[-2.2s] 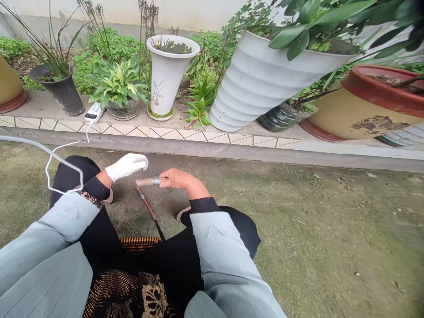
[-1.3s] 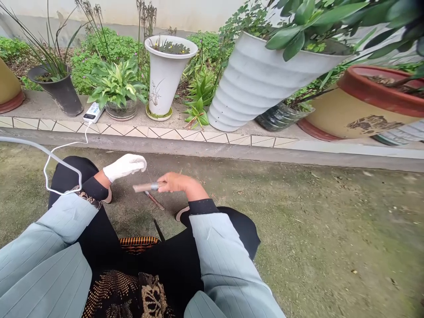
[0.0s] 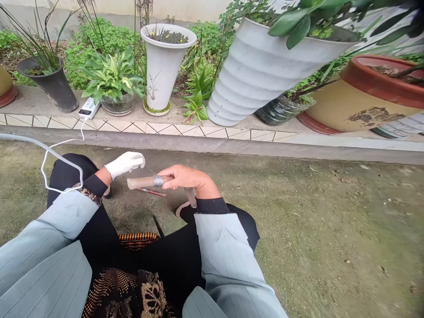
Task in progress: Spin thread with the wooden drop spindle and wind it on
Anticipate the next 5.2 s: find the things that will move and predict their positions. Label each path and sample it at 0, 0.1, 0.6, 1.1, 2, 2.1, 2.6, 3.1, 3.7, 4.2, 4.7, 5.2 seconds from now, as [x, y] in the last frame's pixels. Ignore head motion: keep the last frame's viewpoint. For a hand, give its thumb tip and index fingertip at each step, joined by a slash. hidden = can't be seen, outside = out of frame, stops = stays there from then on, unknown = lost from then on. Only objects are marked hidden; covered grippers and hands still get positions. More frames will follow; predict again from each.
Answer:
forked wooden stick wound with grey thread: [164, 181] [170, 180] [175, 158] [161, 188] [158, 188] [161, 182] [166, 171] [190, 150] [161, 184] [164, 174] [185, 152] [163, 183]
left hand: [145, 162]/[143, 167] [147, 163]/[145, 168] [153, 169]/[150, 176] [152, 175]/[148, 179] [146, 162]/[144, 167] [147, 163]/[145, 167] [153, 178]/[148, 182] [153, 174]/[150, 180] [148, 163]/[145, 167] [152, 178]/[149, 182] [154, 172]/[151, 178] [149, 166]/[146, 171]
right hand: [164, 189]/[156, 186] [168, 187]/[157, 180] [167, 158]/[168, 158] [163, 194]/[162, 194] [159, 195]/[154, 193] [160, 189]/[154, 187] [165, 176]/[166, 175] [183, 146]/[182, 148] [160, 191]/[155, 189] [165, 180]/[165, 178] [178, 147]/[174, 148] [165, 190]/[163, 189]

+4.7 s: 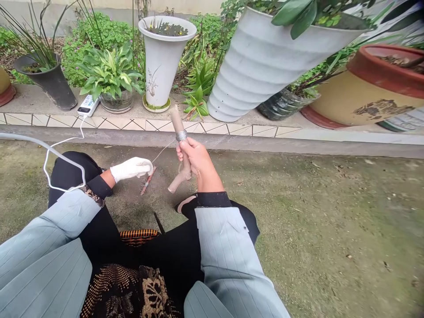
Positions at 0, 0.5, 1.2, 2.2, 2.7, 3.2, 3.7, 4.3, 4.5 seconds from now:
forked wooden stick wound with grey thread: [184, 148] [163, 180] [168, 163] [164, 181] [182, 150] [165, 183] [176, 156] [165, 187] [170, 166]
left hand: [154, 169]/[151, 175] [148, 163]/[146, 168] [154, 173]/[150, 179] [149, 167]/[146, 172] [157, 174]/[154, 180] [153, 174]/[148, 179] [154, 174]/[150, 180] [150, 168]/[147, 174] [153, 171]/[148, 176]
right hand: [178, 143]/[174, 144] [164, 187]/[163, 186] [167, 168]/[169, 167] [165, 187]/[166, 187] [176, 146]/[176, 152] [167, 191]/[162, 190] [172, 159]/[174, 159] [167, 196]/[160, 194] [165, 173]/[161, 171]

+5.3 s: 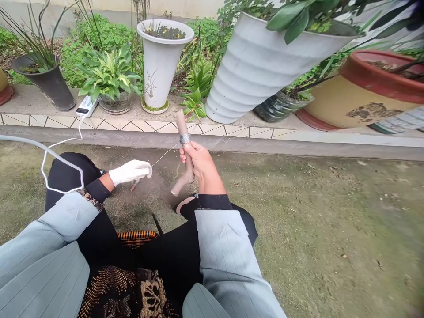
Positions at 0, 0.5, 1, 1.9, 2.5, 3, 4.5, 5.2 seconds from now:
forked wooden stick wound with grey thread: [187, 148] [161, 182] [179, 150] [174, 153] [160, 176] [165, 168] [167, 164] [162, 167]
left hand: [152, 172]/[149, 178] [145, 167]/[141, 172] [145, 180]/[142, 185] [143, 174]/[141, 180] [143, 167]/[140, 172] [150, 182]/[146, 187] [147, 175]/[144, 179] [147, 170]/[144, 174]
right hand: [182, 145]/[185, 150] [162, 187]/[161, 187] [173, 153]/[176, 153] [171, 157]/[172, 155] [159, 183]/[155, 180] [163, 173]/[165, 173] [165, 168]/[167, 168] [157, 171]/[157, 171]

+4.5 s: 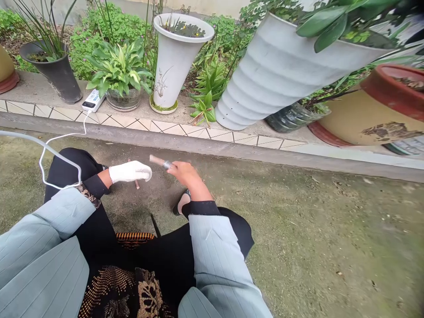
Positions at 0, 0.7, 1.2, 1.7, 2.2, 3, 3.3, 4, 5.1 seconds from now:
forked wooden stick wound with grey thread: [171, 167] [167, 171] [162, 183] [188, 154] [158, 193] [161, 189] [172, 163] [167, 175] [176, 161]
left hand: [151, 178]/[147, 181] [151, 172]/[147, 176] [150, 179]/[146, 182] [154, 176]/[150, 182] [148, 166]/[144, 171] [148, 167]/[146, 172] [155, 174]/[151, 181] [155, 173]/[153, 180] [157, 181]/[153, 187]
right hand: [168, 171]/[171, 170] [161, 175]/[161, 174] [162, 188]/[164, 188] [183, 149]/[184, 155] [160, 202]/[160, 201] [161, 197]/[156, 195] [166, 163]/[165, 163] [162, 181]/[159, 178] [169, 162]/[171, 163]

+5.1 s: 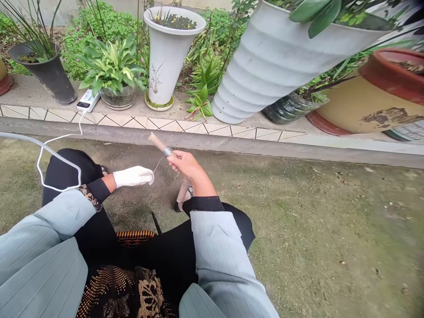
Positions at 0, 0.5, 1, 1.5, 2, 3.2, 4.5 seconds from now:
forked wooden stick wound with grey thread: [172, 158] [167, 167] [175, 158] [167, 166] [163, 183] [186, 149] [168, 180]
left hand: [155, 179]/[150, 184] [150, 168]/[147, 174] [147, 173]/[146, 180] [150, 166]/[146, 171] [145, 163]/[142, 168] [151, 171]/[152, 177] [148, 173]/[144, 178]
right hand: [165, 159]/[168, 160] [161, 172]/[158, 169] [170, 160]/[171, 160] [161, 172]/[158, 168] [164, 191]/[165, 190] [184, 143]/[183, 148] [169, 185]/[168, 185]

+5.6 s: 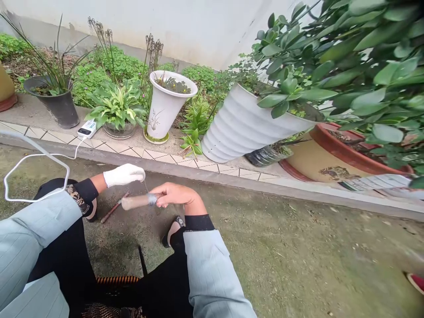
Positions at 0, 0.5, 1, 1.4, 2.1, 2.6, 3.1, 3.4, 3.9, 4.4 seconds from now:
forked wooden stick wound with grey thread: [158, 200] [166, 176] [171, 171] [157, 197] [169, 172] [179, 163] [159, 197] [182, 166] [161, 195] [180, 170]
left hand: [145, 179]/[142, 182] [146, 188]/[142, 191] [150, 180]/[147, 186] [143, 180]/[139, 184] [147, 180]/[143, 184] [153, 177]/[150, 183] [149, 181]/[145, 184] [151, 180]/[148, 185] [149, 183]/[145, 186] [151, 189]/[147, 193]
right hand: [156, 206]/[151, 202] [163, 178]/[164, 179] [168, 168]/[167, 173] [157, 201]/[158, 202] [166, 176]/[167, 176] [176, 156]/[173, 160] [160, 202]/[161, 203] [178, 161]/[177, 166] [162, 201]/[163, 203] [175, 165]/[175, 170]

